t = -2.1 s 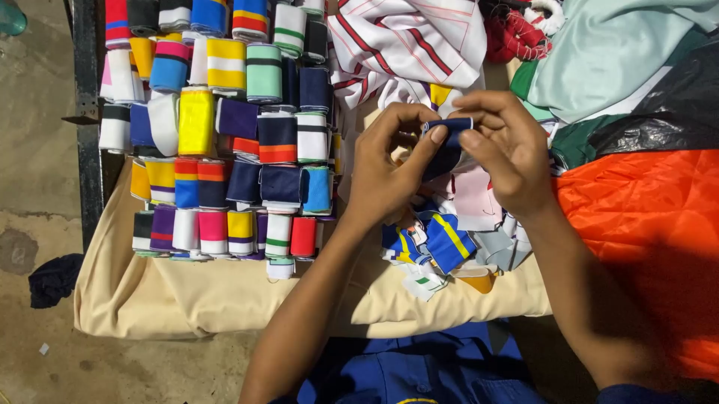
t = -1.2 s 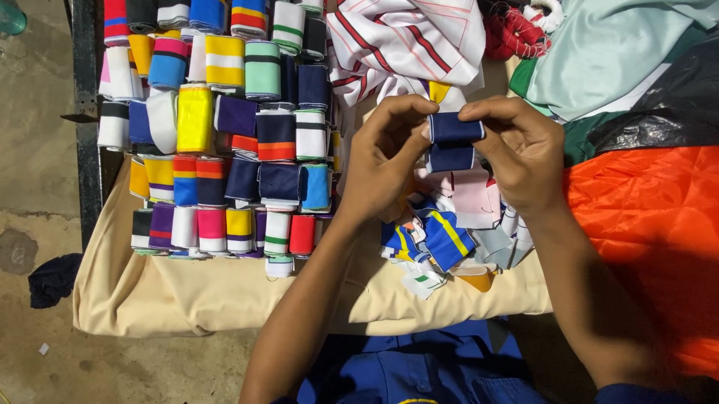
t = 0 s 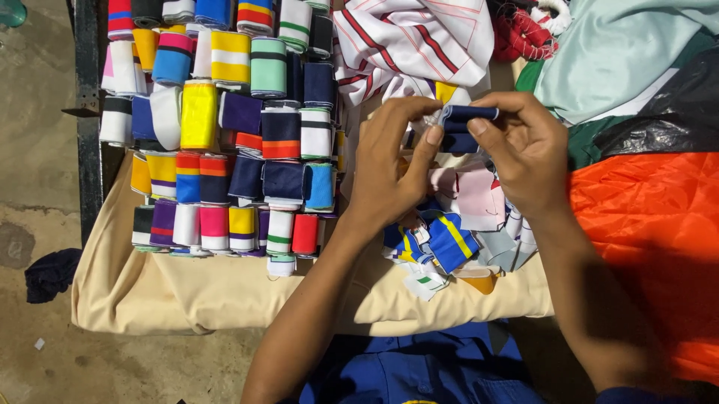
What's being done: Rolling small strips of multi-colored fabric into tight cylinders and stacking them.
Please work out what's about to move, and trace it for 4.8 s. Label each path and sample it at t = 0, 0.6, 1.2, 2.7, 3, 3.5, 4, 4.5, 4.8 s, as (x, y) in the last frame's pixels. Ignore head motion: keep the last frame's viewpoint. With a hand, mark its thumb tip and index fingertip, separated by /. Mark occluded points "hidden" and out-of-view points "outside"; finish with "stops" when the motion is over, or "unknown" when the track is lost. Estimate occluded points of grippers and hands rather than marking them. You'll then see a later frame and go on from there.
navy fabric strip roll: (466, 120) (454, 130) (382, 158) (187, 177) stops
left hand: (438, 126)/(439, 100) (423, 114)/(439, 97) (365, 180)/(356, 165) (280, 229)/(276, 211) (458, 269)/(444, 186) (424, 274)/(447, 182) (469, 259)/(475, 226) (469, 257)/(473, 223) (484, 266)/(481, 226)
right hand: (476, 116)/(479, 101) (476, 138)/(469, 118) (393, 161)/(389, 135) (434, 175)/(440, 141) (457, 228)/(452, 202) (501, 186)/(504, 158) (479, 182)/(472, 165) (530, 132)/(529, 116) (475, 182)/(463, 169)

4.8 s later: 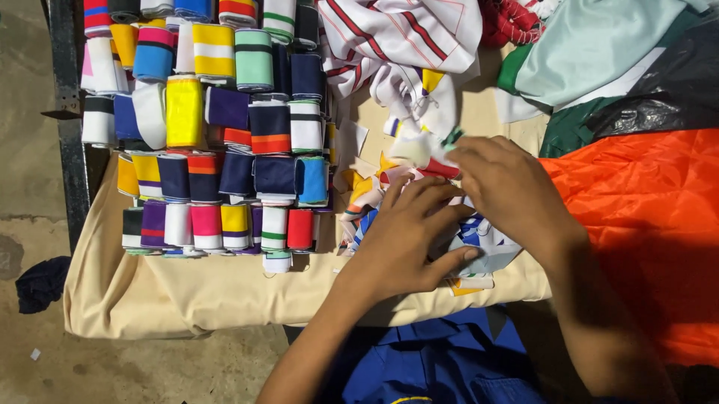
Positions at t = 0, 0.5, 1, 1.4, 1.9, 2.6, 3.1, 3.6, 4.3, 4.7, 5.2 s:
mint green roll with black stripe: (452, 139) (438, 161) (434, 128) (445, 124) (363, 182) (109, 193) (149, 172) (135, 173) stops
white roll with red stripe: hidden hidden hidden hidden hidden hidden hidden hidden (441, 184) (444, 178) (432, 126)
pile of multicolored fabric scraps: (463, 224) (448, 231) stops
left hand: (476, 254)/(472, 214) (441, 168)/(436, 144) (452, 139)/(429, 82) (417, 133)/(415, 121) (308, 222)/(323, 179) (73, 224)/(57, 211) (132, 200)/(109, 193) (116, 187)/(110, 180) (423, 177)/(432, 166) (446, 185)/(448, 161) (429, 136)/(419, 118)
right hand: (464, 170)/(452, 158) (453, 176)/(454, 166) (439, 146)/(420, 119) (437, 132)/(436, 110) (375, 183)/(360, 169) (87, 185)/(75, 183) (130, 162)/(133, 164) (238, 163)/(241, 158) (455, 187)/(448, 159) (459, 178)/(456, 175) (454, 125)/(442, 96)

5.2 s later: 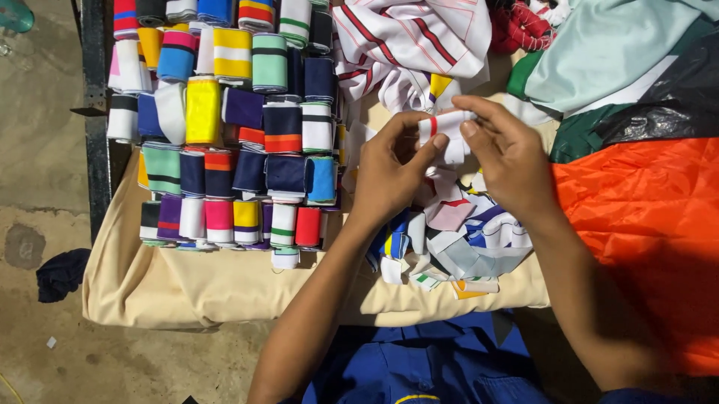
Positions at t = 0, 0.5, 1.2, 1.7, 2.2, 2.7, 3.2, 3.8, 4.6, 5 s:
white roll with red stripe: (445, 127) (421, 133) (432, 133) (429, 131) (431, 137) (441, 145) (441, 143) (289, 229) (265, 223) (267, 222)
left hand: (441, 136)/(432, 119) (436, 134)/(425, 118) (439, 141)/(425, 111) (431, 140)/(423, 124) (439, 146)/(423, 126) (445, 157)/(431, 141) (437, 152)/(427, 135) (281, 241)/(276, 240) (271, 253)/(258, 232) (384, 231)/(392, 220)
right hand: (467, 126)/(456, 98) (453, 139)/(458, 99) (453, 134)/(453, 122) (462, 123)/(470, 113) (443, 143)/(447, 126) (451, 154)/(453, 140) (450, 150)/(450, 128) (296, 228)/(294, 201) (272, 217)/(266, 215) (432, 227)/(382, 197)

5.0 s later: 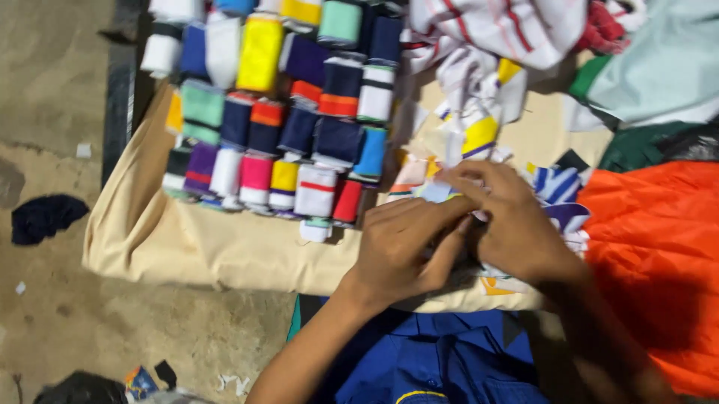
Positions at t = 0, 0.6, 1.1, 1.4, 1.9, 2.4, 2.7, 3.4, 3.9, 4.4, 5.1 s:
blue strip with yellow stripe: hidden (524, 144) (564, 123) (542, 141) (575, 109) (555, 153) (562, 126) (548, 112) (552, 113) (556, 108) (556, 124)
left hand: (461, 217)/(474, 206) (517, 150)/(507, 154) (524, 162)/(520, 160) (559, 135)/(544, 158) (598, 58)/(611, 33) (521, 140)/(523, 113) (559, 98)/(570, 112) (557, 113)/(557, 97) (555, 112)/(556, 102) (550, 122)/(551, 108) (541, 100)/(557, 105)
right hand: (481, 221)/(437, 182) (561, 142)/(541, 173) (696, 59)/(671, 66) (587, 107)/(584, 72) (542, 173)/(523, 179) (616, 157)/(609, 155) (585, 114)/(578, 113) (559, 113)/(565, 106) (568, 109)/(563, 106) (565, 110)/(568, 103) (595, 137)/(568, 114)

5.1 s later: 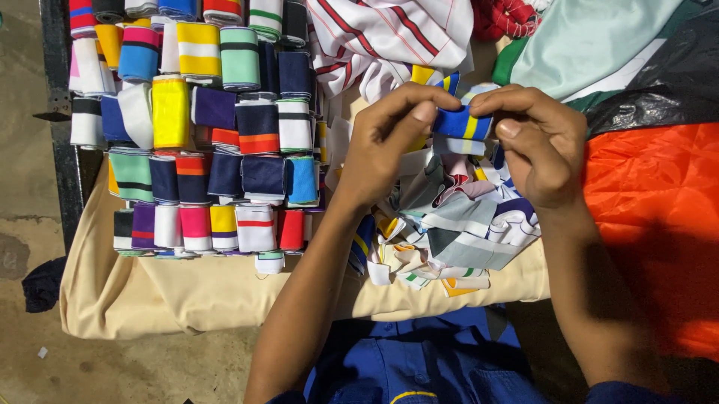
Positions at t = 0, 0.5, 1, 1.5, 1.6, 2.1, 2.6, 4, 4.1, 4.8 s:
blue strip with yellow stripe: (463, 123) (460, 109) (463, 105) (456, 121) (456, 120) (463, 103) (466, 110) (458, 106) stops
left hand: (432, 107)/(456, 107) (451, 115)/(449, 74) (451, 116)/(451, 98) (425, 105)/(454, 95) (426, 99)/(456, 92) (450, 117)/(447, 89) (437, 103)/(452, 89) (454, 116)/(456, 98) (454, 114)/(461, 95) (450, 109)/(452, 77)
right hand: (506, 128)/(480, 109) (462, 123)/(465, 108) (473, 114)/(478, 94) (487, 120)/(477, 105) (494, 119)/(475, 103) (472, 112)/(473, 96) (474, 116)/(476, 100) (471, 116)/(474, 100) (474, 112)/(475, 98) (467, 116)/(466, 98)

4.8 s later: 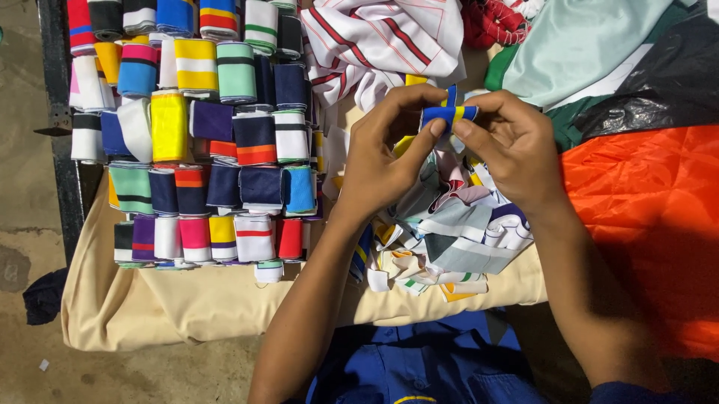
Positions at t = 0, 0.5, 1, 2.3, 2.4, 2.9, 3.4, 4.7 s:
blue strip with yellow stripe: (449, 116) (455, 114) (451, 121) (443, 115) (441, 111) (450, 121) (438, 103) (445, 114)
left hand: (442, 120)/(443, 89) (441, 121)/(448, 101) (440, 122)/(447, 105) (404, 118)/(431, 105) (391, 102)/(429, 102) (437, 121)/(441, 99) (424, 103)/(408, 70) (425, 114)/(433, 96)
right hand: (460, 125)/(459, 108) (469, 123)/(471, 105) (493, 120)/(464, 96) (486, 115)/(471, 98) (506, 137)/(487, 116) (529, 116)/(518, 85) (459, 91)/(455, 66) (485, 116)/(459, 92)

